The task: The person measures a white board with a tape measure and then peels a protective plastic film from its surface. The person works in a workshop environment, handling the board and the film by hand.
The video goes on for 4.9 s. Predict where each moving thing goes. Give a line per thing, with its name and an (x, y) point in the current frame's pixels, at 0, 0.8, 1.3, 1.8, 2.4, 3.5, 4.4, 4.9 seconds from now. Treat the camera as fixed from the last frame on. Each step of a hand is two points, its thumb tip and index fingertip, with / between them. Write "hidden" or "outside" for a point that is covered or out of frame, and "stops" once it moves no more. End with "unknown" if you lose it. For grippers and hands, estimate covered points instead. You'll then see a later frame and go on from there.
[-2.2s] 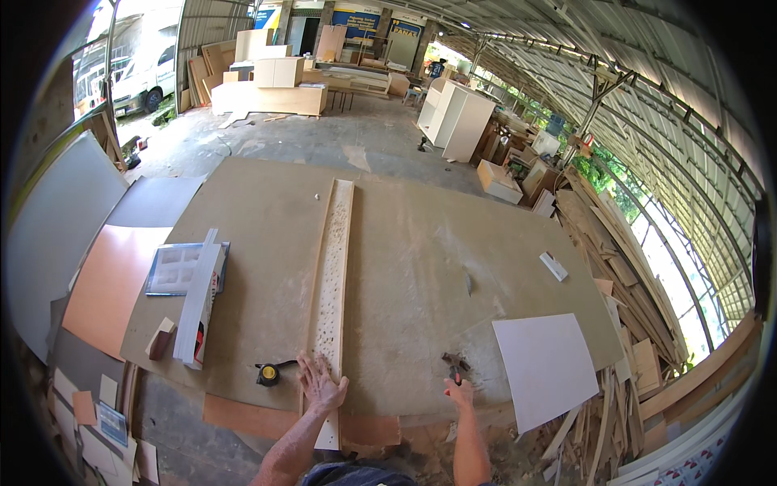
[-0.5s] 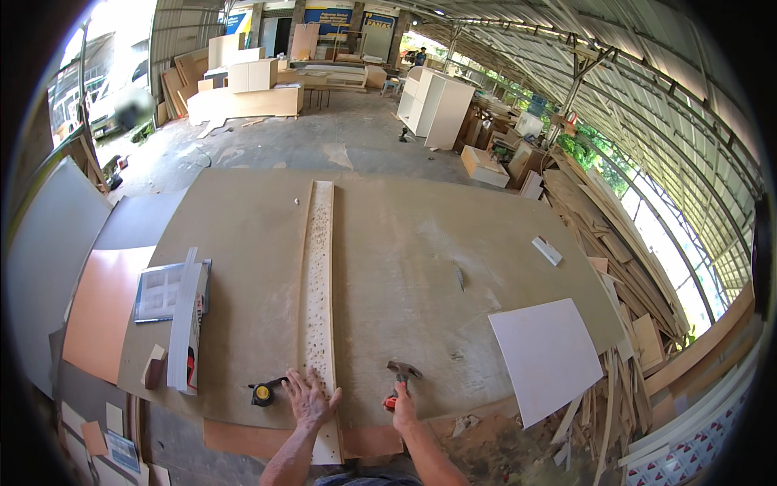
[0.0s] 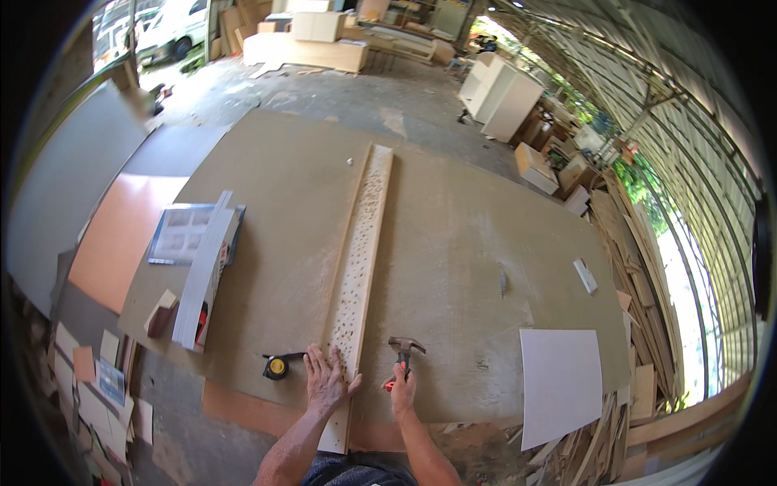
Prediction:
claw hammer with red and black handle: (403, 358) (385, 302) (387, 299) (384, 235) (382, 200) (277, 300) stops
large white board: (561, 384) (561, 384) (561, 384) (561, 384) (561, 384) (559, 380) (545, 383) (509, 402)
left hand: (360, 377)/(331, 347) (365, 381)/(334, 349) (366, 382)/(335, 349) (366, 386)/(336, 352) (367, 388)/(337, 355) (348, 370)/(335, 348) (507, 439)/(506, 424) (404, 443)/(401, 431)
right hand: (397, 364)/(394, 371) (378, 322)/(388, 319) (376, 316)/(388, 314) (379, 246)/(390, 254) (371, 211)/(382, 217) (524, 433)/(528, 431) (569, 422)/(571, 420) (554, 441)/(557, 433)

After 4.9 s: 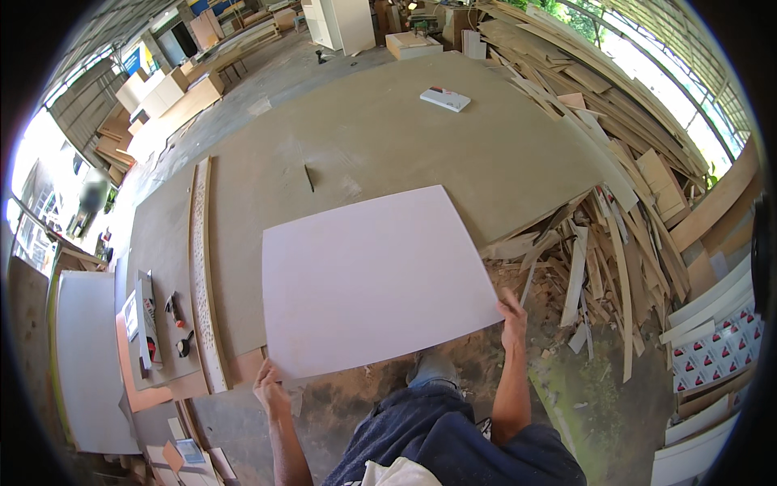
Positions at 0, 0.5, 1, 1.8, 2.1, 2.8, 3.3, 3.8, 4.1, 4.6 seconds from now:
large white board: (374, 284) (341, 317) (340, 314) (189, 244) (193, 249) (318, 288) (330, 311) (311, 319) (304, 317) (297, 297)
left hand: (273, 369)/(269, 358) (240, 394)/(242, 390) (258, 393)/(263, 388) (142, 394)/(146, 376) (69, 362)/(83, 353) (253, 370)/(211, 359) (278, 409)/(274, 405) (257, 406)/(255, 402) (255, 398)/(255, 397) (257, 379)/(259, 381)
right hand: (499, 303)/(506, 289) (449, 346)/(455, 331) (436, 388)/(437, 345) (438, 338)/(447, 326) (349, 312)/(356, 250) (383, 336)/(375, 324) (381, 358)/(379, 345) (438, 337)/(442, 325) (426, 337)/(425, 325) (411, 322)/(412, 304)

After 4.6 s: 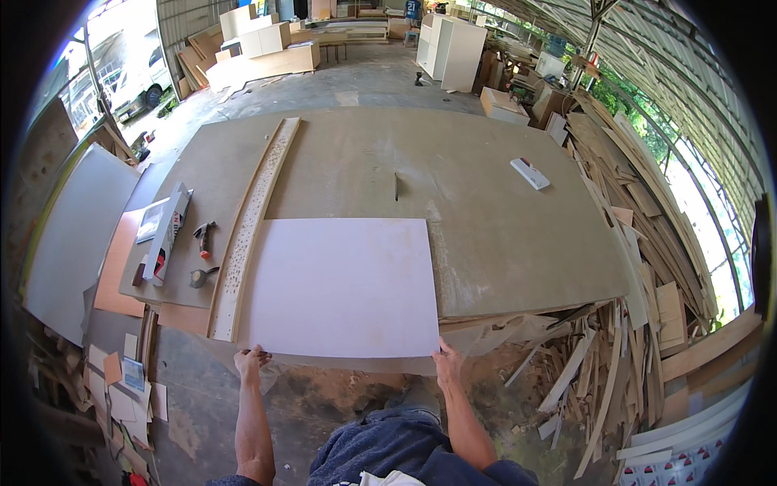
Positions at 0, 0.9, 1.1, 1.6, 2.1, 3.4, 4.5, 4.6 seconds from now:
large white board: (340, 287) (341, 271) (341, 271) (341, 271) (341, 271) (343, 261) (352, 223) (352, 215)
left hand: (257, 345)/(257, 347) (302, 385)/(290, 379) (342, 417)/(338, 415) (388, 412)/(378, 411) (360, 413)/(347, 405) (313, 330)/(329, 297) (314, 298)/(326, 256) (314, 289)/(325, 248)
right hand: (432, 352)/(437, 337) (520, 331)/(519, 330) (576, 315)/(570, 322) (588, 293)/(585, 302) (591, 299)/(590, 307) (431, 339)/(429, 311) (424, 296)/(422, 270) (421, 286)/(420, 261)

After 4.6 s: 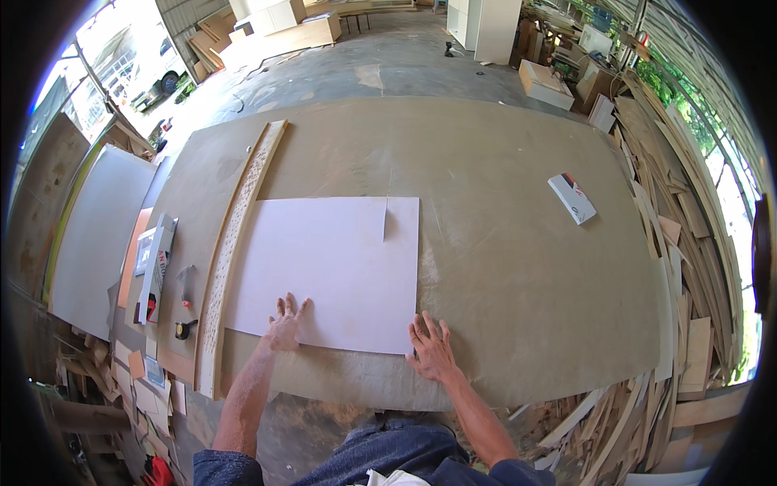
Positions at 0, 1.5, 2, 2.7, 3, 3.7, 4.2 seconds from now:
large white board: (328, 272) (327, 190) (333, 165) (331, 155) stops
narrow white offcut strip: hidden (410, 182) (417, 173) (452, 176) (539, 207) (653, 324) hidden
left hand: (293, 346)/(306, 299) (304, 253)/(318, 208) (309, 220)/(324, 180) (263, 322)/(254, 291) (265, 416)/(250, 403) (337, 425)/(330, 425) (348, 437)/(342, 432)
right hand: (410, 355)/(412, 324) (428, 240)/(432, 218) (415, 228)/(439, 210) (453, 225)/(478, 217) (532, 257)/(554, 254) (621, 376)/(626, 385) (626, 366)/(619, 367)

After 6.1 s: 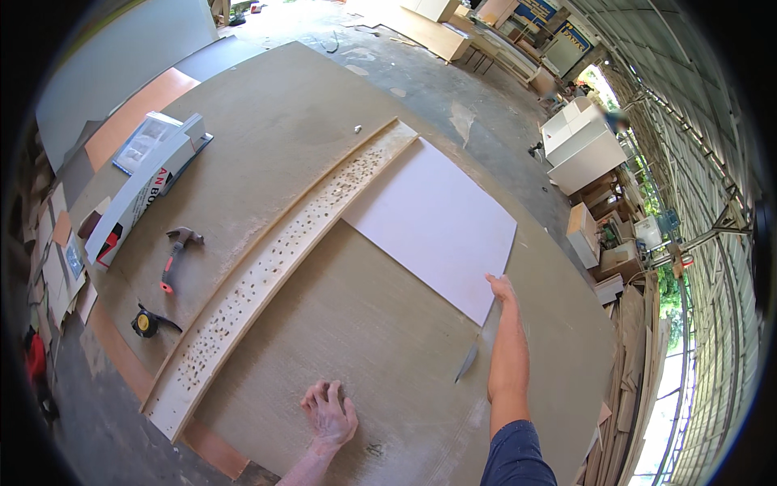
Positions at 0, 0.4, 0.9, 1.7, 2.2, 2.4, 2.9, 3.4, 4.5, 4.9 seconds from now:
large white board: (435, 228) (441, 217) (534, 345) outside (478, 475) (474, 472) (474, 473) (471, 469) (486, 464) (485, 462)
left hand: (346, 403)/(335, 384) (348, 405)/(335, 385) (311, 379)/(309, 363) outside outside outside outside outside/(356, 485) outside outside
right hand: (483, 270)/(494, 273) (509, 261)/(506, 258) (552, 398)/(551, 382) outside outside outside outside outside outside outside

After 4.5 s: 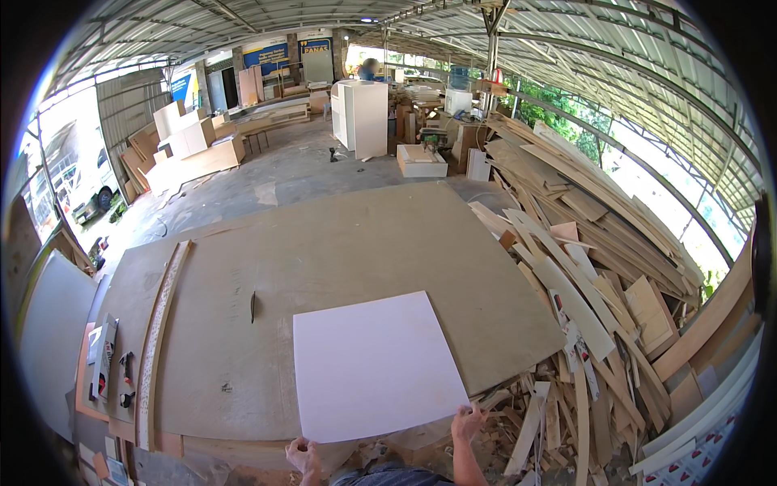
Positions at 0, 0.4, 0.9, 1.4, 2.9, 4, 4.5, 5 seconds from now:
left hand: (313, 445)/(306, 442) (310, 442)/(308, 444) (308, 440)/(310, 448) (308, 441)/(309, 446) (345, 423)/(325, 376) (338, 427)/(318, 378) (333, 426)/(314, 376) (329, 424)/(313, 373)
right hand: (462, 409)/(470, 406) (460, 409)/(463, 412) (461, 409)/(464, 411) (460, 407)/(463, 410) (477, 414)/(479, 414) (473, 415)/(473, 417) (466, 416)/(471, 414) (463, 416)/(473, 415)

